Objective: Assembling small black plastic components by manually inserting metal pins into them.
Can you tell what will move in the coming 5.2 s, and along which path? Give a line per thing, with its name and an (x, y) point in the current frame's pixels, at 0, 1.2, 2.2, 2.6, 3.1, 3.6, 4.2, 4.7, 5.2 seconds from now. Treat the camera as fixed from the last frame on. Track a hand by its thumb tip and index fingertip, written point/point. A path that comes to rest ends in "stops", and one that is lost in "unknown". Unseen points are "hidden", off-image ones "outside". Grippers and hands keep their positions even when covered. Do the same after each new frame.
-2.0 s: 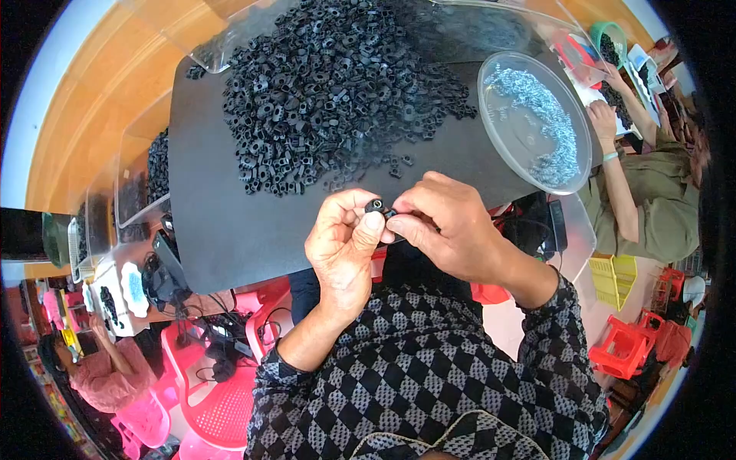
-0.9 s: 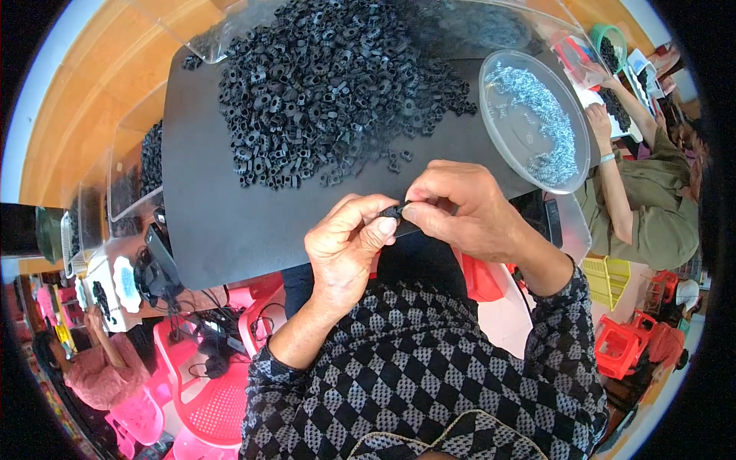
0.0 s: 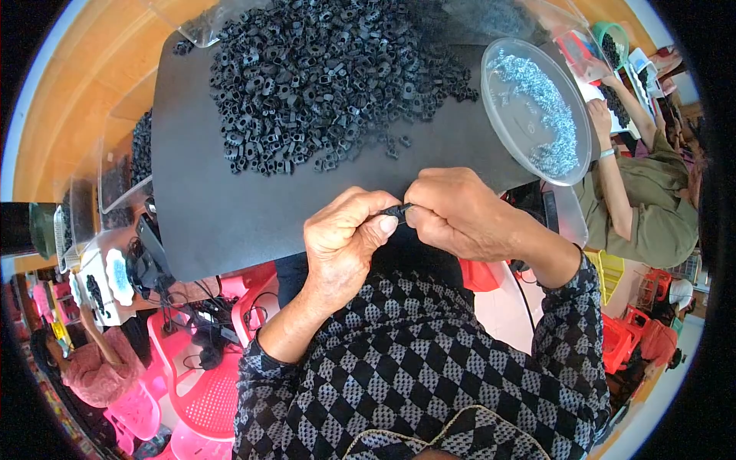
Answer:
black plastic housing: (392, 213) (402, 195) (514, 67) outside hidden hidden hidden hidden hidden
small metal spring: hidden hidden hidden hidden hidden hidden hidden (505, 101) (426, 162)
left hand: (398, 216)/(396, 204) (389, 191)/(394, 189) (378, 181)/(377, 163) (410, 109)/(413, 87) (396, 105)/(397, 93) (398, 107)/(393, 105) (404, 103)/(407, 97) (405, 149)/(411, 153) (392, 153)/(406, 157)
right hand: (415, 217)/(431, 213) (399, 209)/(417, 191) (495, 85)/(515, 70) outside (543, 53)/(542, 55) (499, 109)/(503, 105) (513, 107)/(509, 103) (514, 107)/(507, 102) (442, 163)/(436, 155)

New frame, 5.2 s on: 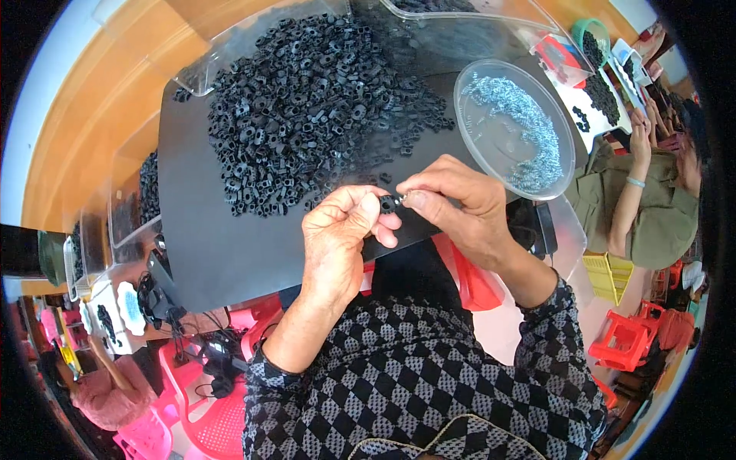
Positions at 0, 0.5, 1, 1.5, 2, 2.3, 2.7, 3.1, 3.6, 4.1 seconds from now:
black plastic housing: (388, 204) (381, 214) (369, 223) (368, 215) (374, 218) (373, 219) (375, 227) (377, 229) (373, 226) (380, 233)
small metal spring: (400, 198) (385, 210) (372, 221) (369, 213) hidden hidden hidden hidden hidden hidden
small black plastic insert: hidden (384, 178) (384, 178) (399, 180) (387, 215) (386, 215) (385, 222) (386, 226) (382, 223) hidden
left hand: (370, 192)/(384, 194) (369, 209)/(378, 203) (372, 228)/(374, 216) (369, 220)/(370, 210) (374, 222)/(372, 205) (375, 224)/(375, 208) (378, 231)/(378, 219) (377, 231)/(380, 221) (381, 232)/(377, 222) (390, 239)/(383, 229)
right hand: (415, 197)/(410, 191) (401, 221)/(397, 203) (408, 191)/(401, 173) (405, 189)/(410, 177) (398, 216)/(400, 203) (395, 219)/(394, 205) (393, 222)/(400, 214) (396, 223)/(403, 217) (389, 223)/(393, 213) (394, 223)/(401, 214)

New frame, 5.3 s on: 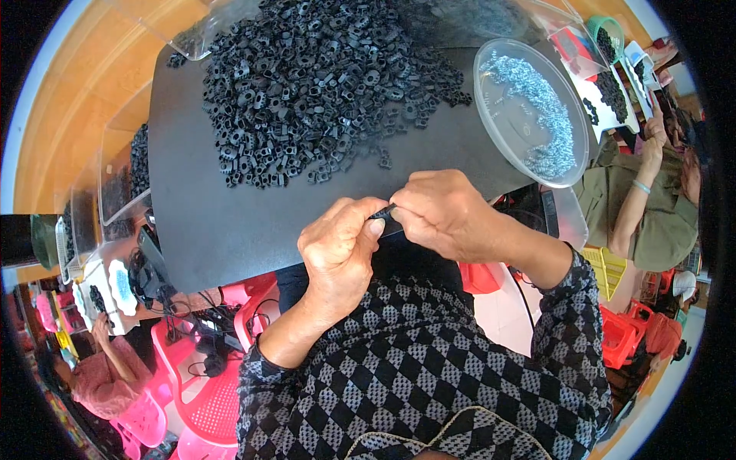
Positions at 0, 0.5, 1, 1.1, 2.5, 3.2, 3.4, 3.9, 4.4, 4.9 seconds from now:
black plastic housing: (381, 214) (381, 203) (394, 191) (394, 192) (401, 216) (410, 203) (493, 79) hidden hidden hidden
left hand: (379, 219)/(384, 206) (381, 210)/(380, 193) (388, 196)/(394, 187) (389, 198)/(395, 189) (398, 207)/(407, 226) (407, 202)/(411, 212) (391, 210)/(398, 199) (396, 213)/(394, 198) (429, 234)/(432, 209) (428, 241)/(431, 215)
right hand: (399, 219)/(417, 216) (402, 213)/(411, 207) (394, 213)/(399, 169) (395, 211)/(399, 168) (400, 231)/(414, 213) (404, 218)/(424, 194) (475, 96)/(502, 85) outside (580, 20)/(575, 18) outside

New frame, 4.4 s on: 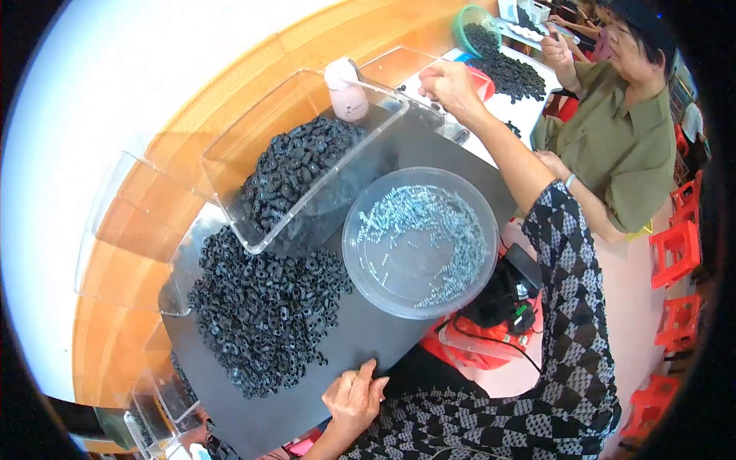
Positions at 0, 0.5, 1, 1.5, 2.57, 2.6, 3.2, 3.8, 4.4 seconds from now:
pink bottle with white lid: (346, 90) (351, 92) (362, 79) (331, 31) (296, 423) (298, 423) (315, 448) (316, 424) (344, 445)
left hand: (382, 379)/(371, 366) (381, 384)/(370, 371) (380, 379)/(371, 368) (383, 373)/(366, 358) (334, 438)/(269, 411) (331, 432)/(264, 415) outside/(250, 414) (339, 437)/(252, 424) (374, 447)/(320, 419)
right hand: (422, 81)/(419, 82) (361, 81)/(337, 62) (362, 71)/(367, 46) (342, 5)/outside outside/(245, 408) outside/(246, 411) outside outside/(254, 434) outside/(292, 453)

